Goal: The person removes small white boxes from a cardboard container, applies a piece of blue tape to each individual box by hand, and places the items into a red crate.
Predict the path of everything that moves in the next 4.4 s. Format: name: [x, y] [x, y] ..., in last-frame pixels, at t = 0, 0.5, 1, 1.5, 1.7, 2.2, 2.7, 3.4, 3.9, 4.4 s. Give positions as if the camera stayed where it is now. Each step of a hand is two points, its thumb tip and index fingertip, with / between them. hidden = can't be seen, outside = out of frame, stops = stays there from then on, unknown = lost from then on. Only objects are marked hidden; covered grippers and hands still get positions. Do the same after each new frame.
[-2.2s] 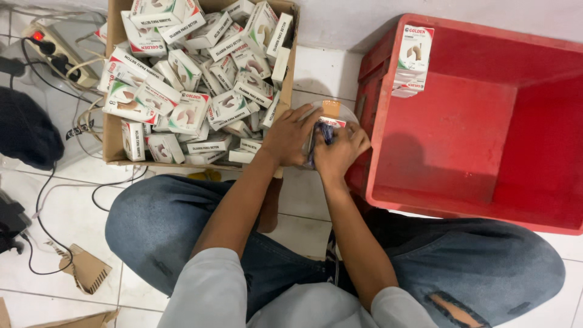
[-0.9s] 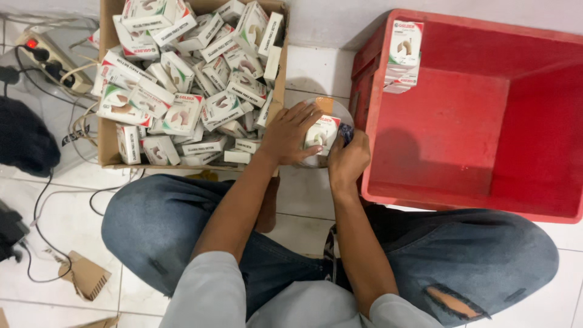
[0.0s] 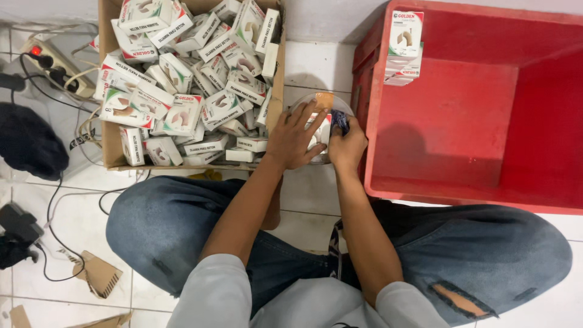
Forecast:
blue patterned cloth: [340, 122] [339, 131] [338, 131] [340, 141] [351, 132] [350, 127] [326, 115] [322, 125] [318, 123] [343, 118]
left hand: [324, 147]/[326, 111] [324, 155]/[327, 111] [326, 157]/[327, 111] [323, 158]/[328, 111] [324, 147]/[338, 105] [321, 150]/[324, 102] [313, 152]/[314, 103] [309, 144]/[310, 100] [312, 142]/[311, 101] [313, 150]/[311, 104]
right hand: [339, 126]/[342, 116] [338, 135]/[340, 127] [338, 136]/[340, 128] [341, 145]/[341, 137] [354, 134]/[356, 125] [350, 129]/[353, 121] [322, 118]/[335, 114] [315, 127]/[328, 125] [313, 127]/[324, 123] [339, 122]/[350, 122]

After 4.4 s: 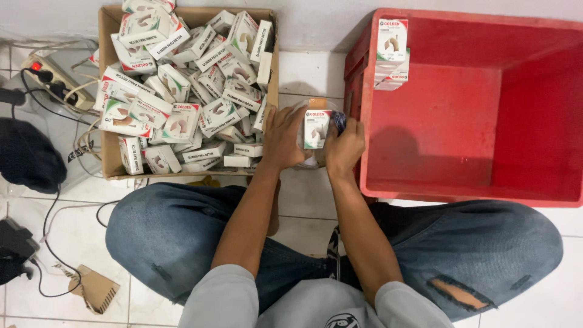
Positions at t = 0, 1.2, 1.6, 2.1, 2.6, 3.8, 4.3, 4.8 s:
small white cable clip box: [316, 128] [316, 126] [316, 126] [308, 128] [308, 130] [426, 78] [407, 64] [407, 63]
blue patterned cloth: [338, 121] [337, 113] [337, 138] [331, 117] hidden [341, 131] stops
left hand: [310, 152]/[306, 107] [320, 147]/[306, 105] [318, 147]/[306, 104] [309, 151]/[298, 107] [295, 151]/[302, 103] [411, 97]/[395, 88] [395, 87]/[391, 86] [391, 92]/[383, 90]
right hand: [334, 124]/[345, 124] [337, 117]/[338, 105] [336, 142]/[334, 131] [335, 126]/[342, 112] [320, 151]/[316, 128] [433, 101]/[438, 71] [417, 83]/[415, 60] [425, 72]/[432, 73]

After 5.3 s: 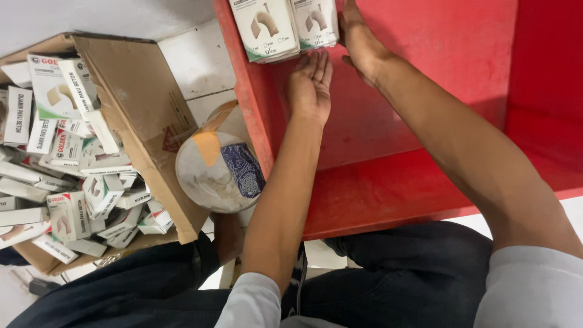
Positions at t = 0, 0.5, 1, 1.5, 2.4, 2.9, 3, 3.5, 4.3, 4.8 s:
small white cable clip box: [17, 214] [17, 214] [17, 214] [17, 214] [17, 214] [17, 214] [17, 214] [19, 216] outside [196, 197]
left hand: [313, 62]/[308, 51] [320, 64]/[318, 49] [325, 60]/[318, 47] [324, 58]/[315, 49] [138, 155]/[39, 77] outside [4, 264]/outside [12, 242]/outside [8, 244]/outside [199, 229]/[175, 182]
right hand: outside/[323, 9] outside/[343, 20] outside/[310, 22] outside/[300, 22] [155, 163]/[81, 121] [40, 238]/outside [39, 235]/outside [15, 221]/outside outside [192, 244]/[184, 245]

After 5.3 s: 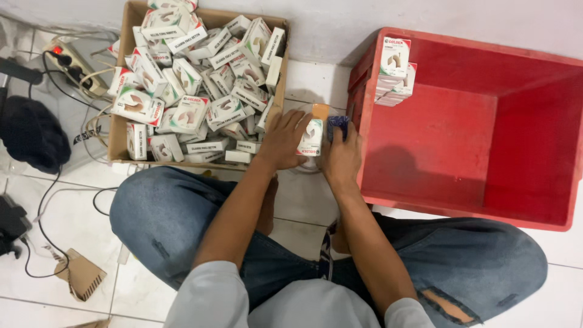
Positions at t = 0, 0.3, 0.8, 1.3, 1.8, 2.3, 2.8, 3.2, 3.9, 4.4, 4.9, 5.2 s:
blue patterned cloth: [337, 128] [339, 126] [321, 134] [323, 131] [322, 142] [317, 141] [313, 126] [312, 126] [313, 131] [314, 127] [313, 137] [313, 137]
left hand: [306, 160]/[311, 115] [309, 159]/[301, 115] [310, 157]/[305, 111] [309, 157]/[303, 113] [308, 156]/[302, 113] [305, 155]/[301, 110] [302, 148]/[303, 110] [303, 143]/[303, 109] [302, 141]/[302, 108] [303, 145]/[303, 111] stops
right hand: [328, 143]/[336, 129] [327, 139]/[335, 124] [312, 147]/[320, 129] [315, 141]/[320, 127] [315, 150]/[318, 139] [309, 149]/[314, 138] [309, 133]/[307, 122] [307, 132]/[306, 123] [306, 137]/[306, 131] [309, 132]/[308, 124] [308, 144]/[306, 136] [307, 145]/[305, 137]

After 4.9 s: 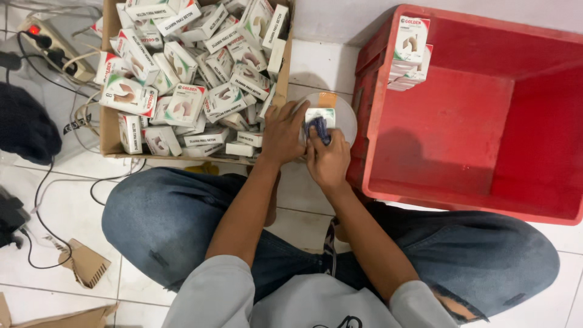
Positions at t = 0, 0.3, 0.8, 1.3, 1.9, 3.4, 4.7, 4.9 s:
blue patterned cloth: [317, 129] [316, 130] [330, 128] [331, 133] [334, 137] [339, 140] [339, 142] [338, 147]
left hand: [302, 137]/[307, 102] [302, 140]/[306, 103] [314, 150]/[307, 105] [317, 151]/[314, 106] [319, 150]/[319, 110] [323, 147]/[317, 109] stops
right hand: [312, 139]/[310, 130] [311, 141]/[309, 132] [324, 137]/[324, 128] [323, 142]/[327, 130] [328, 138]/[334, 129] [329, 145]/[333, 132] [335, 161]/[328, 146] [336, 166]/[327, 155]

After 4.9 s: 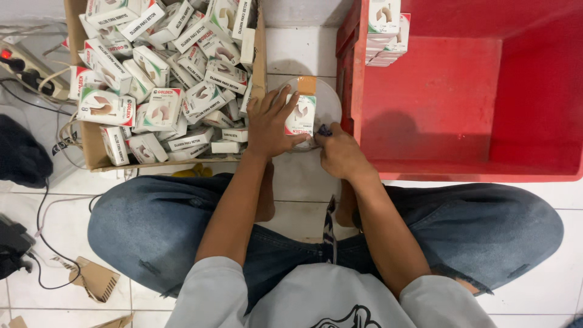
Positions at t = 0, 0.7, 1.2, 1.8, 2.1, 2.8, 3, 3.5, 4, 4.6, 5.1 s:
blue patterned cloth: [324, 131] [339, 113] [328, 119] [334, 112] [329, 98] [313, 115] [313, 97] [310, 108] [298, 115] [329, 103] [341, 103]
small white cable clip box: [300, 115] [307, 110] [306, 111] [306, 111] [303, 111] [301, 111] [300, 110] [298, 110] [299, 108] [308, 106] [305, 97]
left hand: [310, 136]/[298, 95] [307, 132]/[311, 94] [309, 125]/[312, 93] [300, 140]/[311, 88] [308, 138]/[306, 87] [302, 137]/[289, 83] [300, 136]/[290, 85] [298, 133]/[287, 82] [287, 123]/[282, 79] [304, 129]/[307, 85] [319, 119]/[302, 69]
right hand: [325, 151]/[315, 141] [334, 126]/[334, 110] [322, 138]/[317, 124] [331, 123]/[331, 108] [318, 116]/[315, 98] [312, 134]/[306, 117] [310, 113]/[304, 96] [308, 122]/[303, 106] [297, 131]/[290, 117] [331, 110]/[333, 100] [342, 95]/[341, 96]

